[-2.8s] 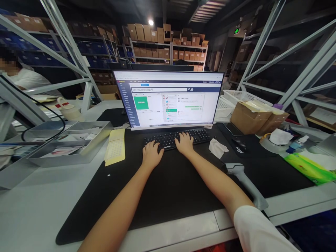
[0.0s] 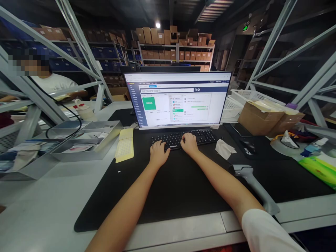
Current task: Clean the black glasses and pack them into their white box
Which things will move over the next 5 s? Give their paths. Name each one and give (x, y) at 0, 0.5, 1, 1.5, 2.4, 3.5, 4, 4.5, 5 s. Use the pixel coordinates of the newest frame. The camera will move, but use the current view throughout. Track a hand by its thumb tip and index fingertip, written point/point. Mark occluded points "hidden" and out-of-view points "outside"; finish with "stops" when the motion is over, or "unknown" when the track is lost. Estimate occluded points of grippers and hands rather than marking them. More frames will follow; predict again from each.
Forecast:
right hand: (183, 140)/(182, 140) (186, 139)/(182, 138) (184, 140)/(181, 138) (178, 144)/(176, 143) (176, 144)/(175, 140) (177, 144)/(175, 142) (176, 145)/(173, 142) (176, 145)/(173, 140) (176, 143)/(176, 142)

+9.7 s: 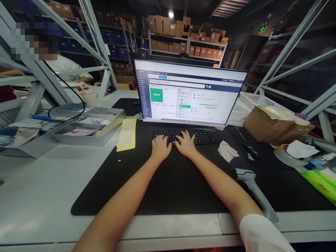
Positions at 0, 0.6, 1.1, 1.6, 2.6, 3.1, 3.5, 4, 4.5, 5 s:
right hand: (175, 142)/(176, 137) (179, 138)/(181, 131) (178, 140)/(179, 133) (178, 140)/(179, 132) (177, 139)/(177, 138) (179, 140)/(177, 135) (178, 139)/(178, 134) (177, 140)/(177, 136) (178, 140)/(176, 135) (180, 140)/(180, 139)

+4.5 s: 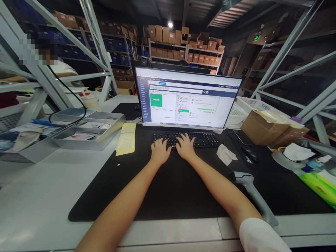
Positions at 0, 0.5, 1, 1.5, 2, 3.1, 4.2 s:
right hand: (177, 144)/(176, 139) (179, 143)/(179, 143) (182, 141)/(187, 137) (183, 139)/(189, 133) (221, 143)/(220, 142) (244, 149)/(247, 145) (245, 149)/(247, 145)

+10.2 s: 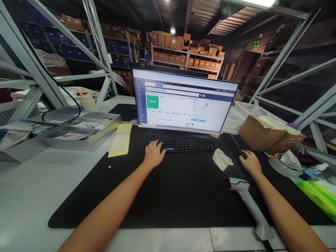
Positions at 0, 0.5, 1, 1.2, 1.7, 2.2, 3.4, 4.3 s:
left hand: (163, 149)/(162, 143) (164, 149)/(162, 143) (164, 149)/(162, 143) (164, 149)/(162, 143) (164, 149)/(162, 143) (164, 149)/(162, 143) (165, 149)/(162, 142) (171, 145)/(166, 141)
right hand: (241, 155)/(241, 151) (240, 155)/(241, 150) (241, 155)/(241, 151) (241, 155)/(241, 151) (241, 155)/(241, 151) (240, 155)/(242, 151) (173, 147)/(173, 146) (175, 147)/(173, 143)

